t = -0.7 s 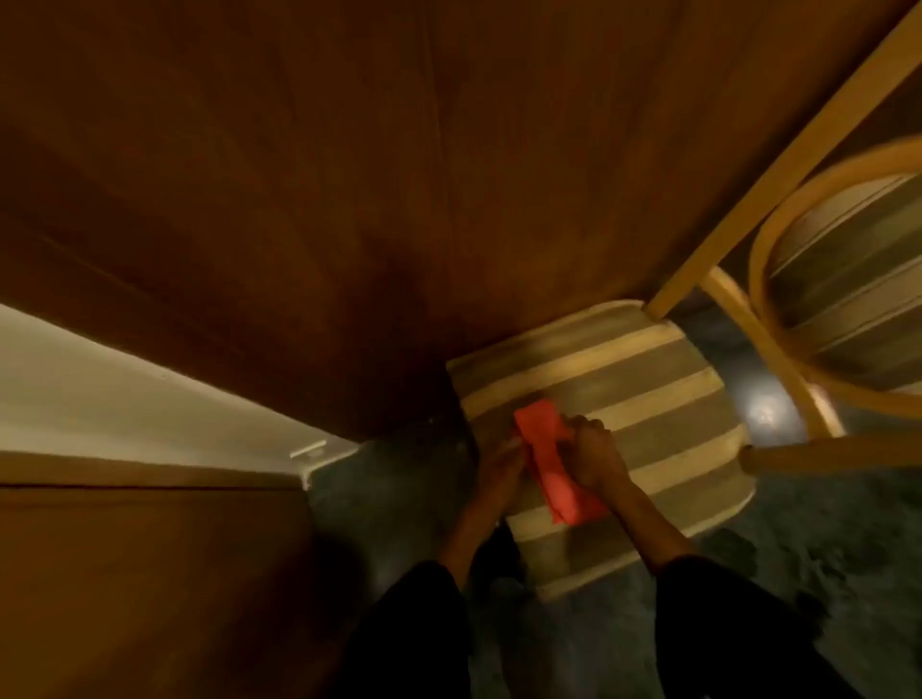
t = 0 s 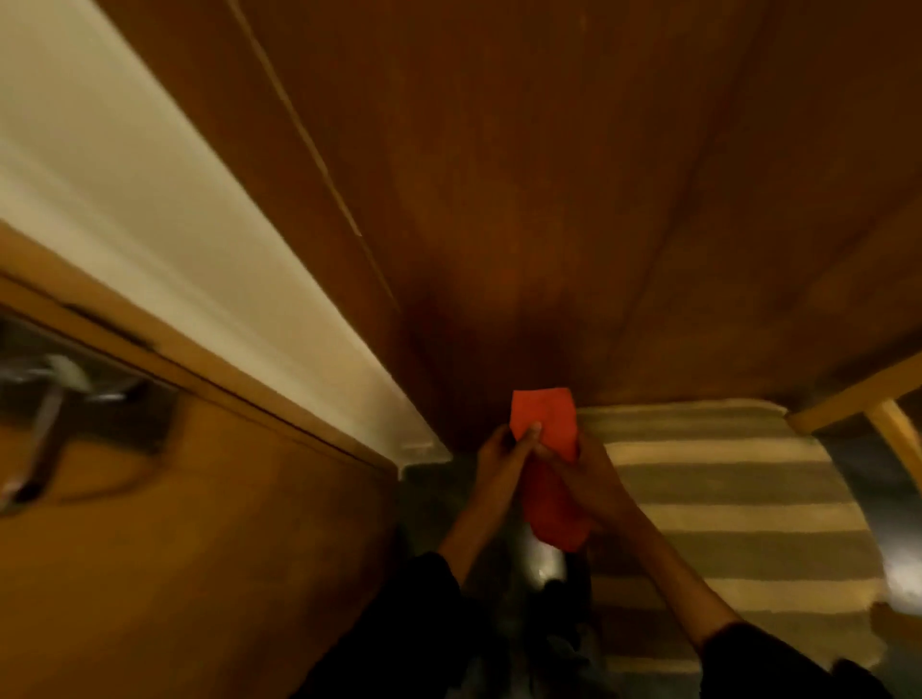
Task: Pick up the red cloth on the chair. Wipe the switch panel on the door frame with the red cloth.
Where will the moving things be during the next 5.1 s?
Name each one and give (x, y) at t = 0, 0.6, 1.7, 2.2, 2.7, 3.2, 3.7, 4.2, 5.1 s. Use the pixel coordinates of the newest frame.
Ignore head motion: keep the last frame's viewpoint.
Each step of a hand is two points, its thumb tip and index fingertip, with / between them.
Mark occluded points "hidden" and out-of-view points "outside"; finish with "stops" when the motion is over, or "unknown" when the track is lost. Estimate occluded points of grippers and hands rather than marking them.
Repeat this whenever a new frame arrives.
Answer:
red cloth: (550, 467) outside outside hidden hidden outside outside hidden hidden
left hand: (537, 429)/(537, 425) outside unknown
right hand: (535, 447)/(544, 427) outside unknown

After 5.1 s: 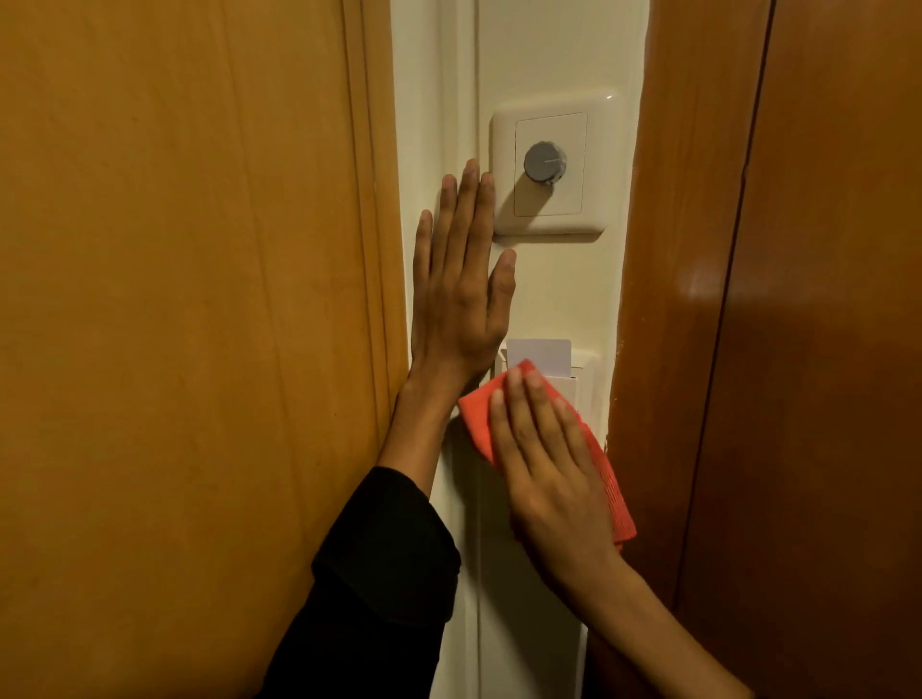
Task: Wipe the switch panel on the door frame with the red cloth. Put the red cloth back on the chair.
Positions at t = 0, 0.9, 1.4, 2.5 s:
red cloth: (547, 461) (556, 449) (623, 524) outside
left hand: (504, 244)/(480, 180) (507, 247)/(479, 183) (478, 330)/(457, 277) outside
right hand: (518, 447)/(508, 383) (523, 484)/(496, 386) (625, 525)/(595, 430) outside

